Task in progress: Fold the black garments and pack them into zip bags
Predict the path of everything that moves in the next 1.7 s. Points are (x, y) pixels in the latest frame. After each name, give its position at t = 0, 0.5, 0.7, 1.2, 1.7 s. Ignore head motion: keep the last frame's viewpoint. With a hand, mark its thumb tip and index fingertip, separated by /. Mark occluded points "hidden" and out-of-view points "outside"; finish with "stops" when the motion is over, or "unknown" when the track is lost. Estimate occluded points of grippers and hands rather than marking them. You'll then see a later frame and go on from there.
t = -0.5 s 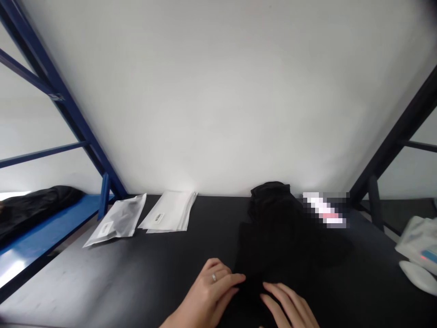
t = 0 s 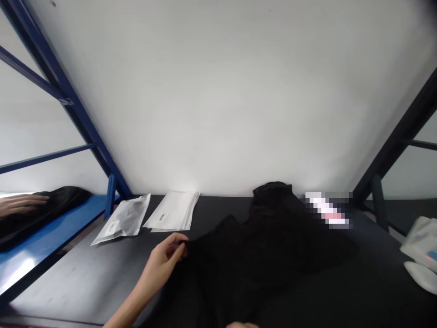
black garment: (236, 272) (217, 274) (217, 271) (210, 286) (214, 295)
left hand: (190, 242)/(188, 242) (196, 220)/(196, 216) (191, 222)/(195, 217) (167, 256)/(180, 236) outside/(179, 310)

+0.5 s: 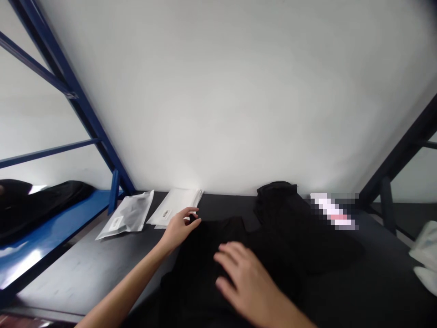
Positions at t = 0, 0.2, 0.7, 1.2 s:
black garment: (222, 273) (221, 270) (216, 286) (219, 295)
left hand: (200, 218)/(200, 214) (195, 220)/(199, 215) (172, 254)/(185, 234) (173, 326)/(183, 308)
right hand: (216, 276)/(210, 260) (241, 229)/(233, 216) (262, 257)/(248, 259) (269, 288)/(259, 262)

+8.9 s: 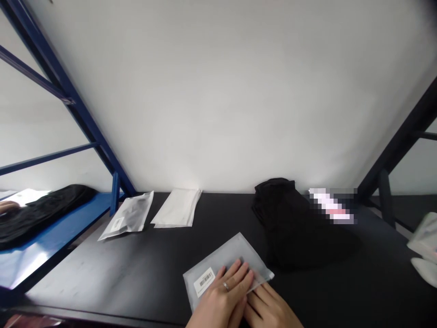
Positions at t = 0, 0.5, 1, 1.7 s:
frosted zip bag with barcode label: (227, 273) (228, 273) (228, 270) (226, 285)
left hand: (239, 296)/(258, 274) (233, 294)/(257, 270) (252, 305)/(252, 264) (235, 245)/(241, 251)

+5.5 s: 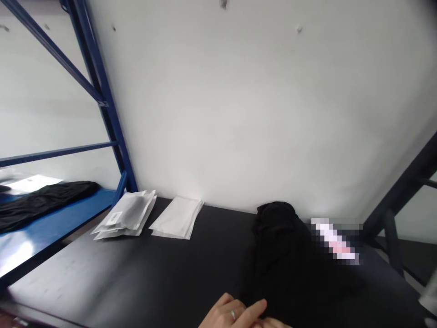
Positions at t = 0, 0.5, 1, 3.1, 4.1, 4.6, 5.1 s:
black garment: hidden (259, 278) (214, 281) (198, 304) (214, 293) (220, 287) (229, 278)

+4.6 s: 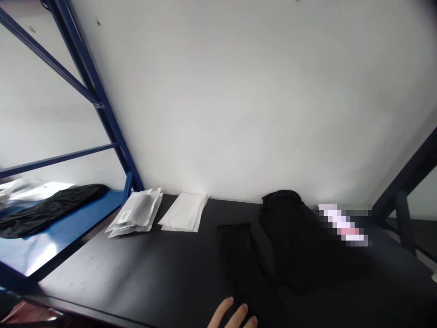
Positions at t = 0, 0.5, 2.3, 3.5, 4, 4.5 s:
black garment: (230, 273) (237, 265) (227, 281) hidden hidden (266, 303)
frosted zip bag with printed logo: (184, 211) (184, 211) (184, 211) (184, 211) (196, 236) (212, 271)

